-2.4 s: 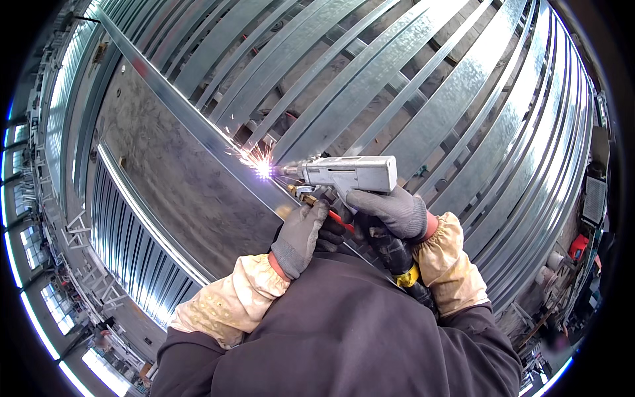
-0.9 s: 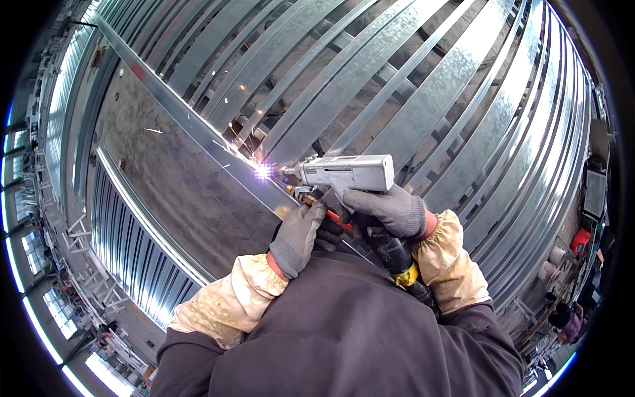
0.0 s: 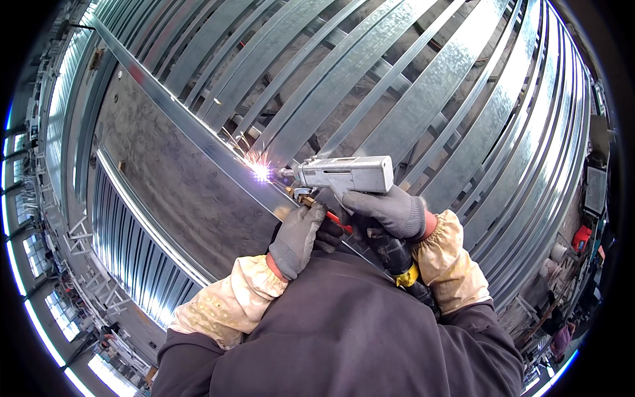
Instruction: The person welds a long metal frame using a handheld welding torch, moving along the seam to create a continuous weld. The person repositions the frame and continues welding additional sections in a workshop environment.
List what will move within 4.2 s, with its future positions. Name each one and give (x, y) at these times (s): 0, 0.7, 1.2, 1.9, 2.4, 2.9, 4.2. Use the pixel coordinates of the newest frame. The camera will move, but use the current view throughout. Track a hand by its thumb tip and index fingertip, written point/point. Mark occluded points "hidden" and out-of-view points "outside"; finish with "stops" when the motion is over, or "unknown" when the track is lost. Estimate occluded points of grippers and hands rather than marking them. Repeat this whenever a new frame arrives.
silver handheld welding torch: (349, 180) (354, 184) (355, 186) (352, 185) (353, 191) (356, 193) (338, 207)
left hand: (321, 203)/(333, 218) (323, 207)/(336, 222) (326, 208)/(339, 223) (324, 207)/(336, 222) (326, 209)/(337, 228) (329, 211)/(340, 231) (327, 216)/(370, 237)
right hand: (346, 197)/(336, 199) (352, 202)/(339, 202) (355, 204)/(340, 198) (350, 203)/(339, 201) (351, 209)/(339, 206) (351, 210)/(339, 199) (331, 239)/(327, 204)

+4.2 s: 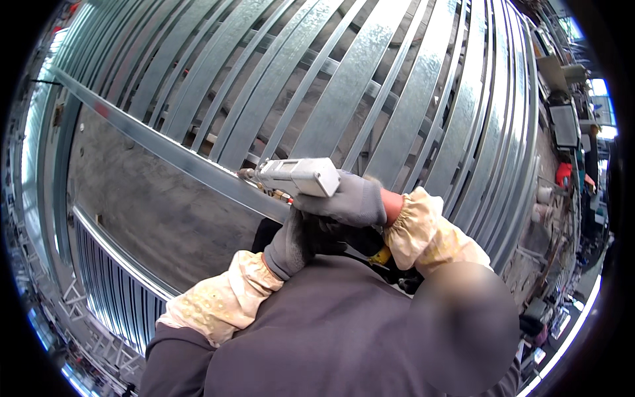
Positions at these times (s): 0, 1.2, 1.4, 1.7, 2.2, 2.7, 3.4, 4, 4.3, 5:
silver handheld welding torch: (301, 182) (364, 131) outside (327, 81) (287, 127) (281, 131) (280, 131) (282, 132) (286, 134) (289, 135)
left hand: (293, 195)/(340, 209) (410, 222)/(411, 200) (480, 170)/(469, 142) (401, 170)/(391, 155) (343, 178)/(341, 161) (337, 175)/(337, 168) (338, 177)/(336, 170) (348, 184)/(338, 168) (351, 187)/(340, 171) (345, 176)/(348, 171)
right hand: (298, 206)/(289, 181) (369, 151)/(354, 141) (476, 30)/(417, 42) (335, 92)/(325, 102) (286, 134)/(283, 139) (281, 138)/(275, 142) (281, 139)/(274, 141) (283, 140)/(275, 143) (287, 142)/(284, 147) (292, 144)/(285, 150)

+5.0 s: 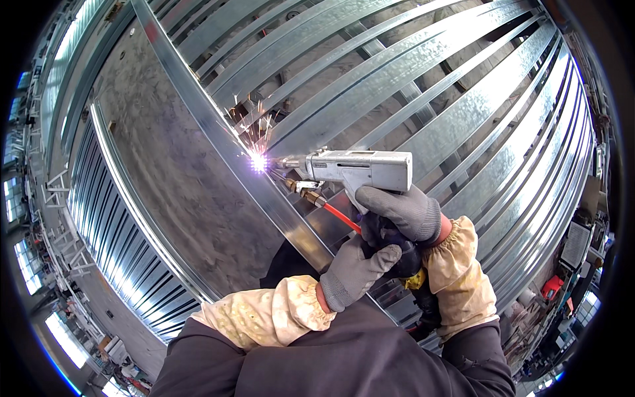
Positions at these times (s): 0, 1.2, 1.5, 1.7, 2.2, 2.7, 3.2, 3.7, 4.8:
silver handheld welding torch: (359, 174) (365, 181) (366, 184) (367, 185) (369, 188) (371, 191) (374, 196) stops
left hand: (394, 248)/(396, 237) (394, 255)/(398, 243) (396, 261)/(397, 245) (398, 262)/(398, 245) (404, 262)/(404, 248) (400, 263)/(404, 255) (406, 268)/(408, 254) stops
right hand: (362, 194)/(348, 189) (368, 204)/(354, 196) (368, 206)/(355, 197) (368, 207)/(356, 198) (373, 209)/(363, 208) (374, 213)/(363, 208) (375, 218)/(364, 212) stops

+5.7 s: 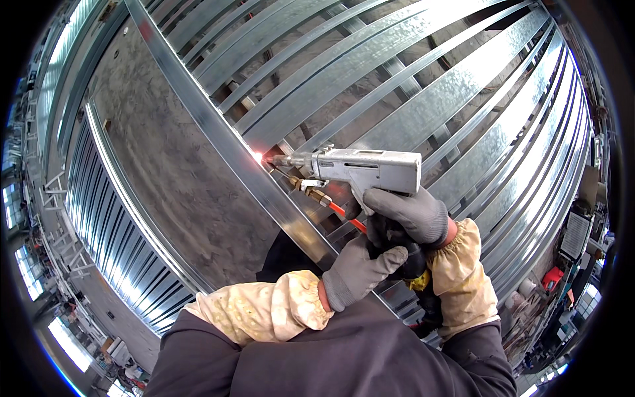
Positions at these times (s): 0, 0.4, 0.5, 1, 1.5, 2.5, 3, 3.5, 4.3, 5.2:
silver handheld welding torch: (365, 174) (370, 185) (369, 186) (369, 187) (371, 190) (375, 195) (389, 206) (385, 209) (387, 213) (390, 219)
left hand: (402, 253)/(404, 239) (405, 261)/(408, 248) (405, 261)/(407, 248) (399, 262)/(405, 254) (404, 262)/(406, 252) (408, 266)/(409, 256) (412, 281)/(412, 269) (409, 278)/(410, 268) (413, 278)/(409, 276) (414, 285)/(414, 270)
right hand: (368, 196)/(354, 184) (374, 208)/(359, 202) (374, 208)/(359, 205) (371, 211)/(359, 206) (372, 216)/(360, 206) (376, 219)/(364, 213) (392, 228)/(376, 213) (388, 233)/(371, 219) (390, 238)/(375, 220) (394, 246)/(380, 233)

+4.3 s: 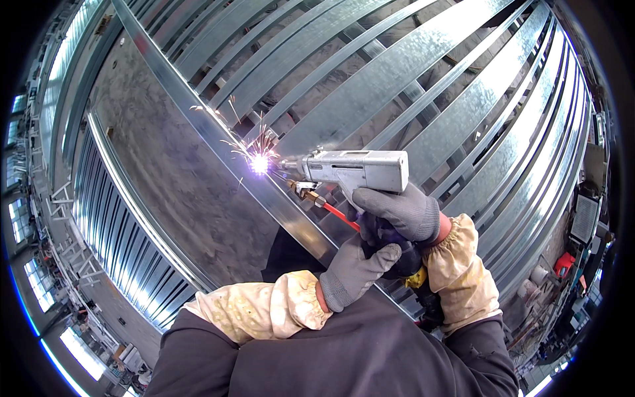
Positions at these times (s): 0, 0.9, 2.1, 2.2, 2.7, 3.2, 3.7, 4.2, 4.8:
silver handheld welding torch: (357, 174) (362, 181) (370, 191) (371, 191) (372, 194) (375, 197) (379, 201) (379, 204) (393, 220)
left hand: (396, 248)/(392, 247) (399, 257)/(400, 242) (404, 263)/(407, 251) (406, 263)/(408, 252) (404, 266)/(406, 251) (406, 268)/(407, 254) (409, 272)/(408, 252) (408, 267)/(410, 257) (420, 284)/(421, 272)
right hand: (357, 196)/(343, 181) (363, 204)/(351, 196) (370, 215)/(358, 204) (370, 215)/(358, 204) (373, 217)/(362, 214) (376, 221)/(366, 222) (380, 225)/(368, 222) (380, 227)/(364, 218) (395, 246)/(379, 226)

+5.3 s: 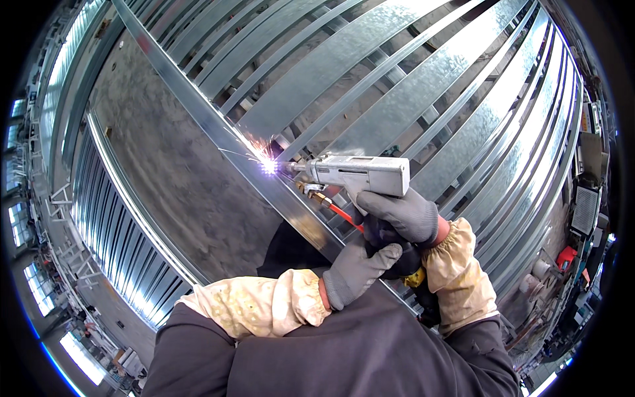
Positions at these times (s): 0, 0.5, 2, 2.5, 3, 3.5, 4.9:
silver handheld welding torch: (361, 179) (362, 179) (366, 184) (402, 179) (590, 157) (389, 198) (381, 199)
left hand: (398, 248)/(400, 235) (398, 247)/(400, 236) (401, 251)/(401, 240) (434, 257)/(431, 246) (546, 268)/(535, 239) (415, 266)/(418, 268) (412, 254)/(413, 271)
right hand: (361, 199)/(348, 191) (361, 198)/(349, 194) (365, 204)/(353, 189) (409, 202)/(395, 187) (567, 241)/(576, 192) (398, 219)/(381, 204) (381, 218)/(367, 209)

